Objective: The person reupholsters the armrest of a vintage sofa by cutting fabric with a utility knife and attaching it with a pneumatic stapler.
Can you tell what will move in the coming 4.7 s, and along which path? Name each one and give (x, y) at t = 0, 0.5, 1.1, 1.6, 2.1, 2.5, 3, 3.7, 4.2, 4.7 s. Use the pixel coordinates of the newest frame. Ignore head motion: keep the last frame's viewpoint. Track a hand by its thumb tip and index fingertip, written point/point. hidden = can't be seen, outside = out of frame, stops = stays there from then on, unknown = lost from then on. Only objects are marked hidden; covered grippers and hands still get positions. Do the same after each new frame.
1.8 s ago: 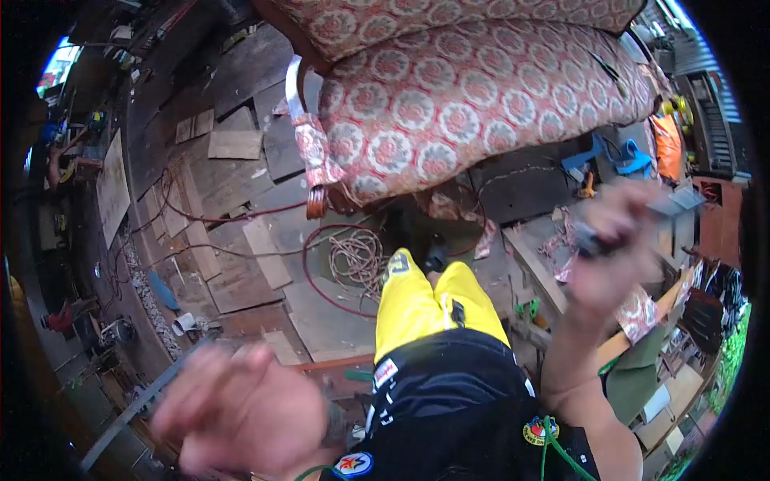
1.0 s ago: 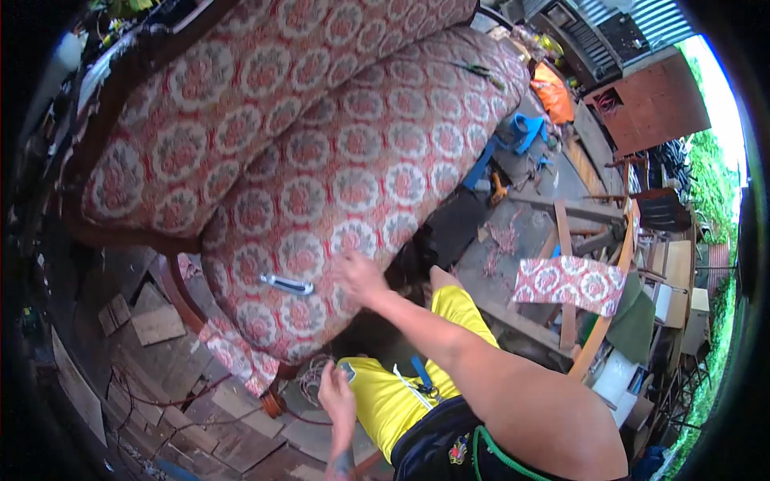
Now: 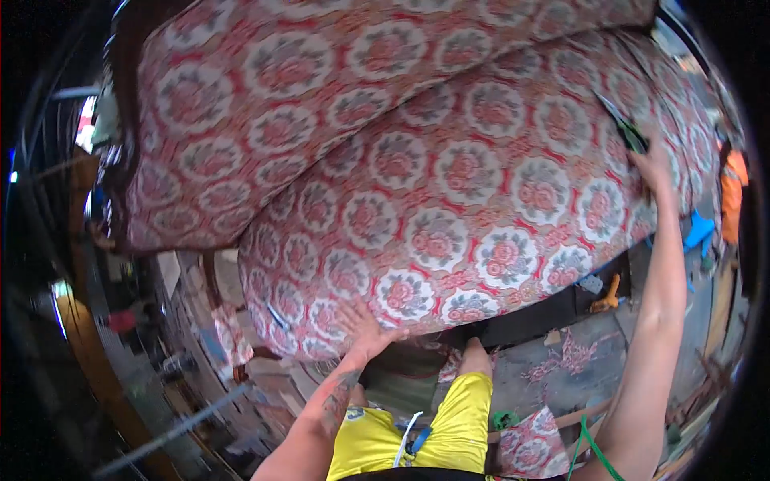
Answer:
green and black long-nose pliers: (627, 127) (600, 163) (291, 312) (286, 313) (293, 308) (288, 309) (292, 305) (286, 306) (275, 307) (278, 307)
yellow-handled screwdriver: (569, 224) (582, 205) (293, 349) (290, 348) (292, 344) (288, 342) (304, 341) (291, 342) (259, 348) (221, 355)
left hand: (407, 332)/(351, 298) (396, 336)/(352, 300) (276, 430)/(275, 424) (231, 378)/(233, 370) (226, 359)/(226, 353) (226, 359)/(225, 353) (217, 329)/(219, 322) (219, 326)/(219, 318) (214, 329)/(214, 319) (301, 350)/(300, 336)
right hand: (631, 152)/(646, 126) (603, 184)/(602, 183) (320, 313)/(326, 299) (316, 319)/(324, 305) (321, 318)/(336, 299) (316, 320)/(330, 301) (325, 321)/(331, 306) (322, 321)/(320, 304) (304, 317)/(317, 307) (303, 316)/(323, 311)

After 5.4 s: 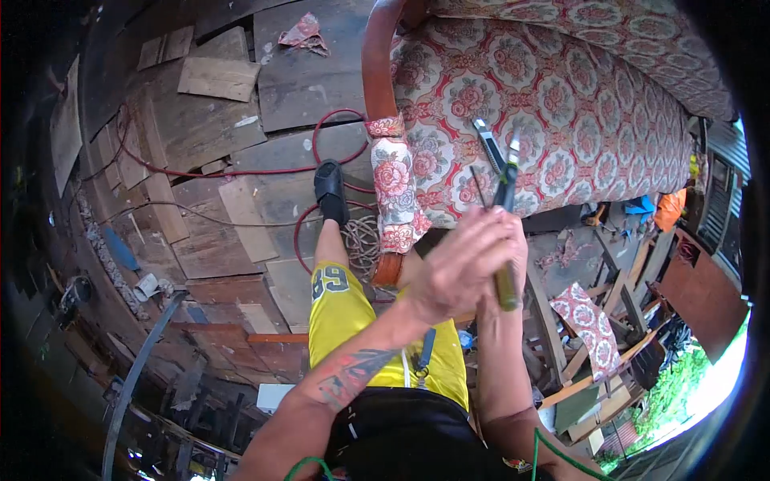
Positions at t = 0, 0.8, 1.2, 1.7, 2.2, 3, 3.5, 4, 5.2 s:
green and black long-nose pliers: (509, 178) (517, 170) (509, 176) (496, 165) (487, 164) (494, 163) (488, 158) (486, 144) (427, 99)
yellow-handled screwdriver: (502, 271) (327, 69) (327, 69) (327, 70) (327, 71) (320, 69) (317, 70) (328, 61) (370, 72)
left hand: (494, 260)/(503, 242) (330, 113)/(323, 84) unknown
right hand: (510, 209)/(497, 209) (455, 251)/(476, 210) (448, 256)/(471, 213) (438, 250)/(467, 210) (430, 251)/(461, 211) (438, 249)/(466, 210) (436, 245)/(467, 210) (431, 238)/(464, 201) (437, 187)/(456, 104)

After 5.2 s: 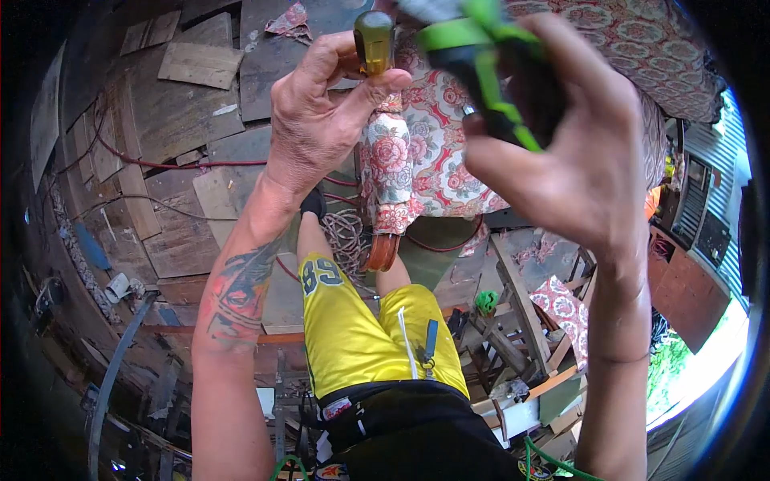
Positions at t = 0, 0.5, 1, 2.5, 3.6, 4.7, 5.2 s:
silver and black utility knife: (469, 111) (469, 111) (469, 111) (469, 111) (513, 100) (534, 226) (560, 219)
green and black long-nose pliers: (475, 48) (544, 46) (544, 76) (547, 108) (540, 132) stops
yellow-handled screwdriver: (375, 48) (304, 56) (288, 77) (559, 115) stops
left hand: (402, 85)/(383, 49) (345, 77)/(323, 58) (314, 83)/(295, 65) (387, 117)/(387, 101) (389, 100)/(386, 95) (396, 96)/(387, 94) (396, 94)/(389, 96)
right hand: (487, 125)/(502, 56) (477, 93)/(513, 42) (504, 141)/(535, 117) (543, 127)/(549, 116) (475, 135)/(495, 125) (515, 159)/(510, 146) (535, 158)/(526, 147)

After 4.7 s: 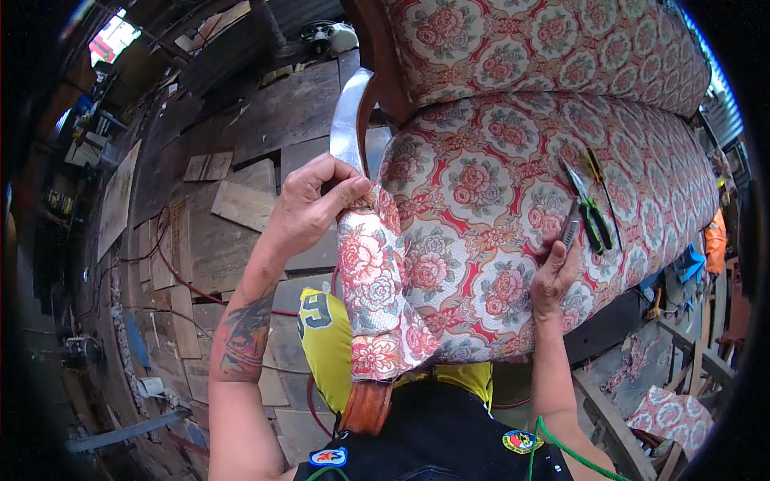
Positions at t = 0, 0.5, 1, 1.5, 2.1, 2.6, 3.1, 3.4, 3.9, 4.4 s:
silver and black utility knife: (568, 228) (576, 226) (465, 193) (469, 177) (429, 181) (446, 180) (409, 196) (394, 199) (405, 202) (423, 198)
left hand: (362, 186)/(357, 189) (360, 183)/(356, 189) (361, 187)/(362, 185) (348, 232)/(347, 212) (325, 207)/(332, 189) (332, 200)/(340, 184) (345, 187)/(341, 190) stops
right hand: (561, 241)/(553, 231) (586, 228)/(571, 221) (476, 221)/(452, 186) (488, 224)/(459, 165) (464, 217)/(433, 172) (475, 205)/(450, 176) (439, 214)/(401, 172) (427, 215)/(391, 180) (445, 230)/(362, 192) (471, 227)/(394, 186)

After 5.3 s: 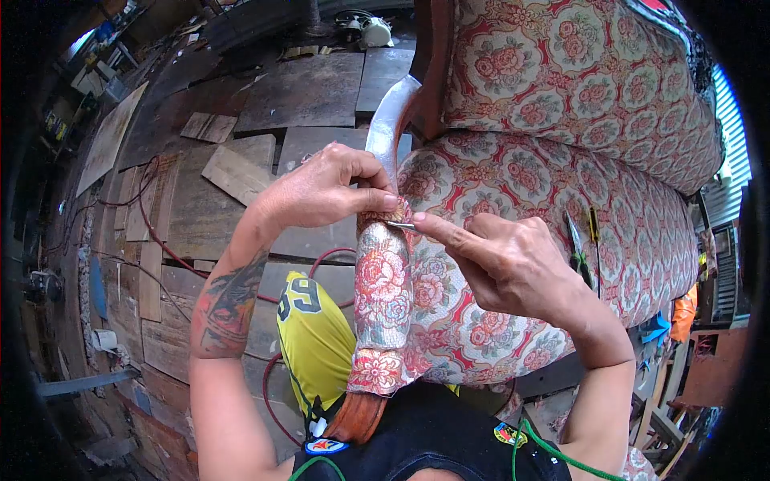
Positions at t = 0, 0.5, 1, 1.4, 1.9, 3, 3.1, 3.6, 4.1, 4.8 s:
silver and black utility knife: (411, 226) (411, 228) (454, 241) (467, 242) (483, 242) (454, 237) (507, 228) (502, 240) (501, 268) (409, 223)
left hand: (390, 206)/(380, 198) (388, 203)/(381, 201) (391, 205)/(379, 201) (391, 204)/(379, 201) (400, 204)/(380, 200) (397, 203)/(383, 197) (394, 203)/(380, 198) (393, 210)/(372, 205) (382, 208)/(365, 197) (369, 204)/(365, 204)
right hand: (467, 261)/(422, 213) (474, 274)/(423, 217) (474, 268)/(418, 219) (513, 260)/(475, 213) (485, 258)/(482, 214) (485, 264)/(428, 217) (517, 260)/(470, 214) (508, 259)/(504, 217) (502, 282)/(501, 246) (450, 249)/(408, 209)

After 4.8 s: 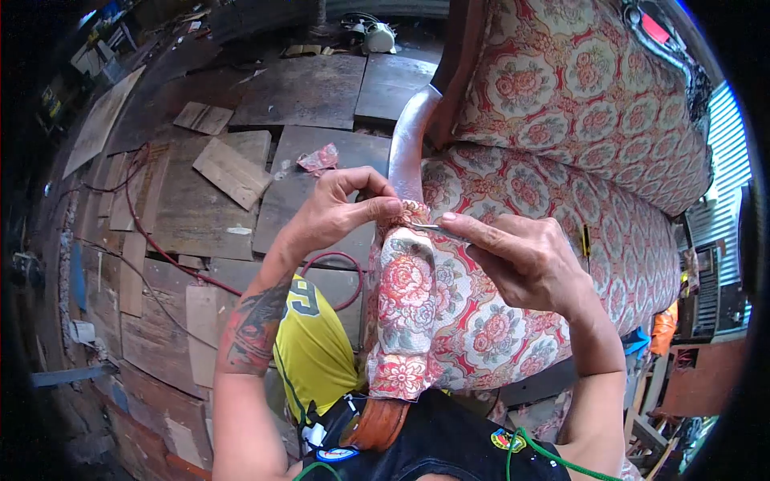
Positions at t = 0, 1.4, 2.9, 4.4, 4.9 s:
silver and black utility knife: (443, 230) (466, 222) (394, 226) (374, 205) (368, 219)
left hand: (395, 208)/(389, 208) (394, 210)/(386, 203) (386, 217)/(388, 212) (381, 233)/(378, 220) (382, 226)/(386, 220)
right hand: (477, 257)/(448, 216) (508, 266)/(472, 220) (453, 244)/(378, 214) (421, 196)/(358, 195) (398, 198)/(357, 209)

